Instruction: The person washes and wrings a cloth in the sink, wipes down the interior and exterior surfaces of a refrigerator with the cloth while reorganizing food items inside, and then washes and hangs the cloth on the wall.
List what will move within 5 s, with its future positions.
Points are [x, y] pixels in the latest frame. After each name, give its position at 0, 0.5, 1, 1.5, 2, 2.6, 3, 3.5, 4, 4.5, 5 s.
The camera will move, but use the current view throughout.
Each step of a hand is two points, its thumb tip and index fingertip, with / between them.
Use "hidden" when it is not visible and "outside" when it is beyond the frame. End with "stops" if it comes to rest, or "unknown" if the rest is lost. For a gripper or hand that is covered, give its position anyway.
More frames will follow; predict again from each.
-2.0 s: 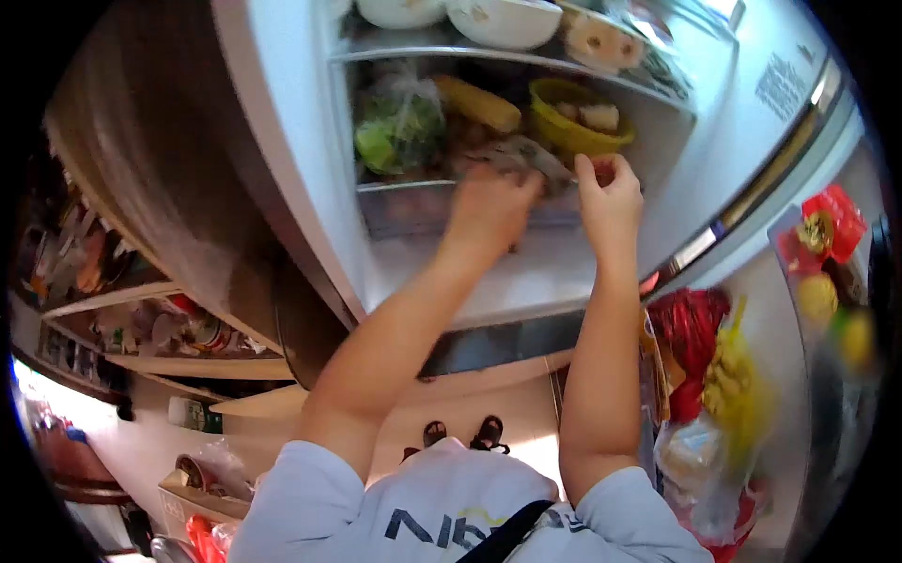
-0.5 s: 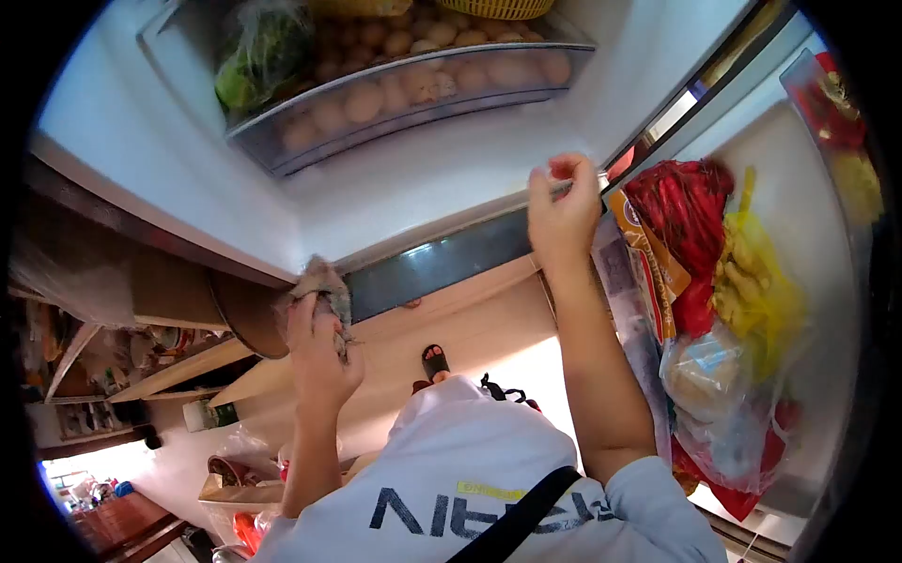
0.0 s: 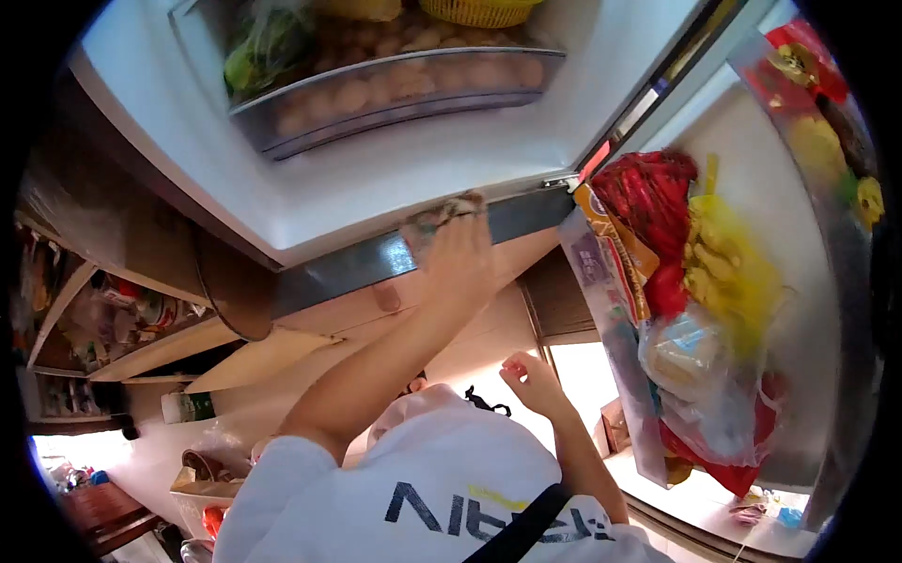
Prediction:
grey-brown cleaning cloth: [444, 220] [536, 203] [518, 276] [293, 297] [258, 310] [472, 242] [416, 264] [379, 398] [444, 478] [536, 480] [589, 481]
upper refrigerator door with red sticker: [740, 281] [740, 281] [740, 281] [740, 281] [740, 281] [740, 281] [740, 281] [802, 255] [761, 227] [438, 18] [438, 18]
left hand: [482, 259]/[480, 218] [577, 245]/[585, 230] [538, 322]/[560, 293] [299, 319]/[287, 292] [294, 328]/[273, 310] [521, 261]/[534, 234] [439, 286]/[447, 259] [359, 390]/[351, 377] [430, 468]/[438, 457] [541, 497]/[536, 469] [574, 482]/[582, 462]
right hand: [503, 370]/[508, 367] [513, 400]/[517, 396] [500, 395]/[505, 390] [503, 399]/[508, 393] [532, 410]/[536, 404] [565, 431]/[563, 435] [588, 422]/[585, 423] [675, 442]/[671, 425] [633, 529]/[618, 513] [565, 512]/[569, 491] [625, 471]/[628, 467]

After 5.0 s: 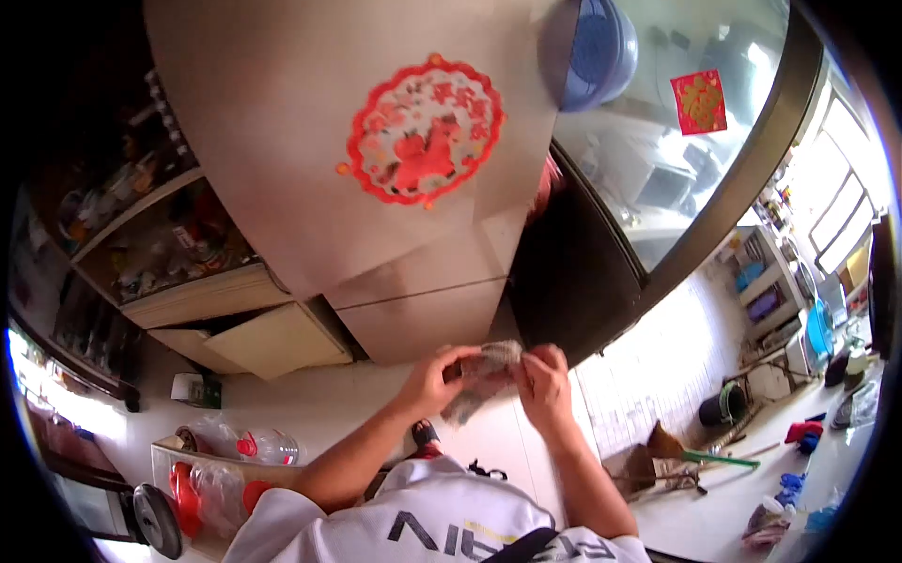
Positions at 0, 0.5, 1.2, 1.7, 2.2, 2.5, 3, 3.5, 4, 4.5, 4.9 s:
grey-brown cleaning cloth: [483, 373] [469, 269] [403, 289] [289, 147] [332, 199] [273, 133] [369, 238] [245, 30] [264, 46] [347, 233] [515, 152]
left hand: [472, 379]/[475, 352] [407, 283]/[408, 279] [374, 268]/[371, 280] [293, 142]/[291, 135] [361, 222]/[355, 197] [318, 138]/[300, 119] [376, 258]/[392, 236] [287, 30]/[250, 5] [284, 50]/[253, 27] [356, 255]/[368, 230] [509, 176]/[537, 152]
right hand: [518, 363]/[523, 362] [542, 251]/[534, 267] [417, 292]/[417, 295] [401, 269]/[394, 258] [417, 329]/[418, 327] [414, 333]/[418, 331] [421, 336]/[425, 336] [409, 339]/[412, 342] [415, 345]/[417, 344] [449, 345]/[451, 347] [477, 342]/[477, 342]

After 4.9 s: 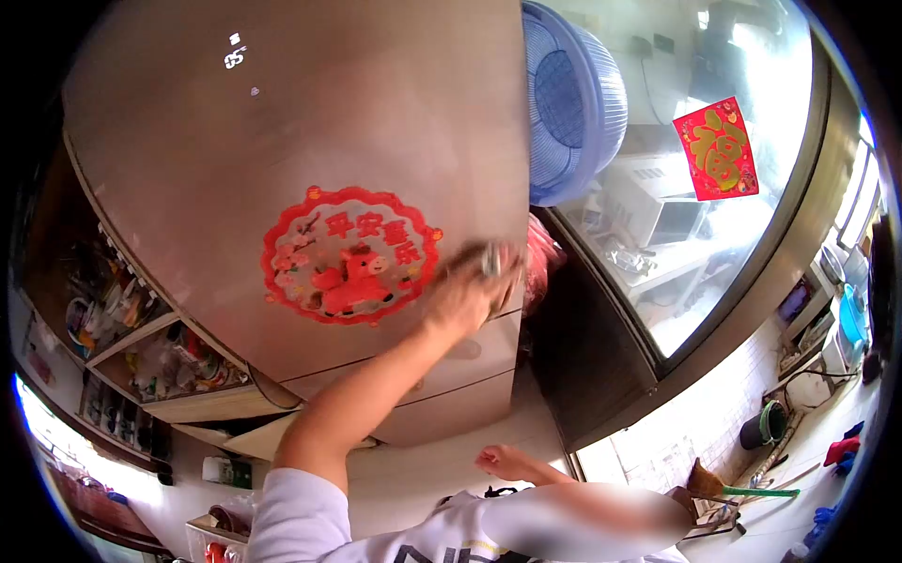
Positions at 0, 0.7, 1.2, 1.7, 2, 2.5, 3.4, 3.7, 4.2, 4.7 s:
grey-brown cleaning cloth: [486, 270] [498, 205] [484, 161] [496, 183] [479, 125] [445, 104] [508, 330] [488, 192] [481, 184] [485, 180]
left hand: [484, 300]/[513, 267] [510, 241]/[522, 193] [500, 197]/[501, 147] [466, 208]/[478, 165] [374, 318]/[381, 308] [390, 444]/[398, 444] [414, 474]/[421, 474] [412, 478]/[419, 478] [428, 487]/[432, 486] [450, 487]/[453, 486]
right hand: [476, 464]/[478, 461] [546, 447]/[546, 450] [539, 442]/[539, 444] [458, 263]/[467, 200] [445, 156]/[477, 106] [440, 138]/[435, 84] [511, 339]/[512, 315] [497, 224]/[512, 189] [477, 225]/[476, 179] [480, 223]/[485, 179]

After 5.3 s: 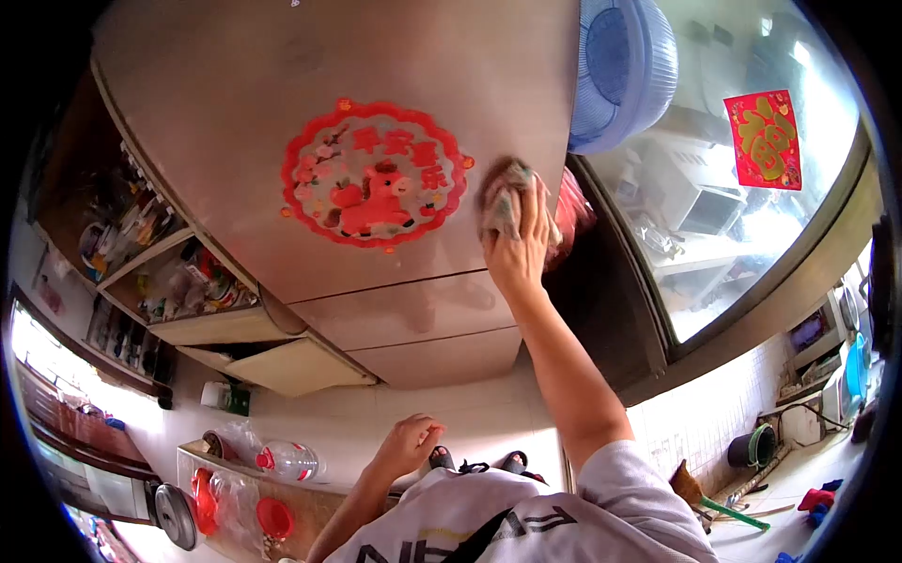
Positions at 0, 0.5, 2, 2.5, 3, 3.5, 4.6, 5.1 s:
grey-brown cleaning cloth: [513, 200] [505, 214] [342, 306] [513, 277] [458, 291] [508, 290] [379, 321] [305, 328]
left hand: [439, 432]/[441, 429] [415, 426]/[415, 422] [357, 416]/[358, 413] [391, 427]/[393, 424] [431, 433]/[432, 430] [491, 383]/[494, 380] [410, 314]/[380, 313] [325, 314]/[311, 323]
right hand: [496, 219]/[511, 180] [488, 219]/[518, 189] [356, 332]/[331, 315] [500, 302]/[496, 283] [442, 312]/[457, 292] [490, 286]/[492, 291] [422, 315]/[415, 307] [430, 317]/[417, 313]

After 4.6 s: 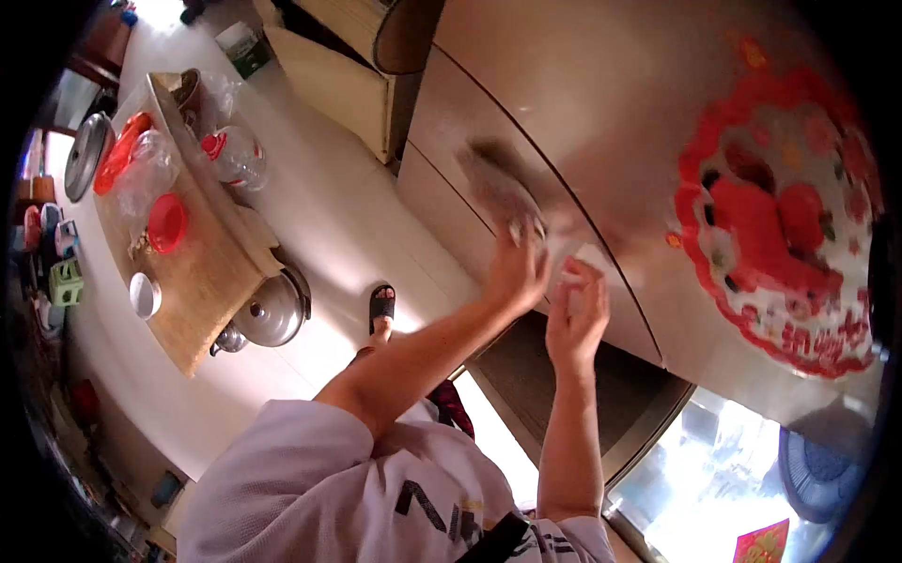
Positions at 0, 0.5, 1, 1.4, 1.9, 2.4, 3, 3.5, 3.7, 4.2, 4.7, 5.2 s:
grey-brown cleaning cloth: [503, 197] [408, 91] [504, 178] [442, 113] [480, 102] [517, 124] [502, 178] [544, 251] [608, 247] [553, 296] [551, 312] [555, 278]
left hand: [538, 236]/[519, 197] [457, 108]/[422, 91] [536, 222]/[546, 215] [445, 114]/[410, 105] [471, 96]/[421, 61] [501, 121]/[445, 87] [509, 175]/[494, 161] [542, 254]/[552, 247] [616, 252]/[622, 254] [532, 296]/[560, 306] [536, 316]/[557, 324] [540, 301]/[562, 300]
right hand: [563, 285]/[568, 268] [558, 284]/[557, 266] [559, 291]/[557, 274] [552, 287]/[551, 272] [542, 296]/[545, 282] [598, 334]/[620, 332] [565, 328]/[588, 340] [560, 327]/[586, 338] [560, 330]/[587, 336] [576, 348]/[587, 333] [583, 359]/[588, 346] [559, 338]/[582, 344]

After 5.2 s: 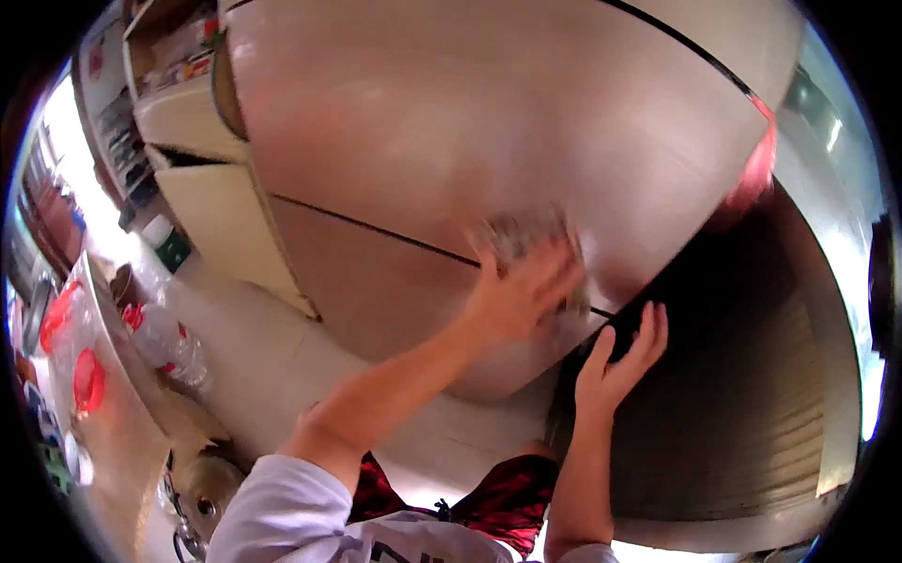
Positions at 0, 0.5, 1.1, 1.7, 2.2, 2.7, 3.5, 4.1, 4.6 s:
grey-brown cleaning cloth: [536, 253] [303, 227] [292, 211] [564, 332] [476, 376] [508, 383] [546, 376] [453, 432] outside
left hand: [544, 314]/[568, 270] [327, 223]/[284, 210] [338, 217]/[313, 202] [547, 354]/[574, 331] [472, 382]/[497, 384] [500, 386]/[525, 386] [525, 394]/[539, 380] [403, 365]/[467, 348] outside
right hand: [611, 329]/[651, 303] [564, 325]/[614, 296] [581, 328]/[620, 296] [635, 360]/[659, 333] [572, 391]/[594, 375] [598, 373]/[608, 365] [586, 386]/[577, 368] [480, 490]/[485, 482] outside

